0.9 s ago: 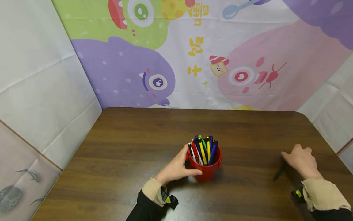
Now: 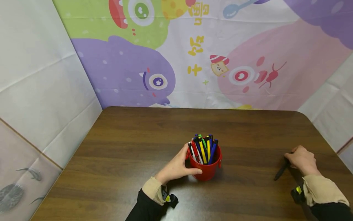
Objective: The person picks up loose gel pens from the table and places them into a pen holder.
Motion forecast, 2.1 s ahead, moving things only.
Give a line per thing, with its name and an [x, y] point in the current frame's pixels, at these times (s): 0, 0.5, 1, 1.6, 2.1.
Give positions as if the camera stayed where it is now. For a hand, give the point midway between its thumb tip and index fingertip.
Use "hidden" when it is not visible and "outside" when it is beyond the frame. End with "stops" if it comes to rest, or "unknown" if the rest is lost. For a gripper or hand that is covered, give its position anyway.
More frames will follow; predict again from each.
black gel pen: [283, 168] [284, 166] [273, 146] [244, 133] hidden
right hand: [283, 151] [281, 146] [273, 128] [253, 119] unknown

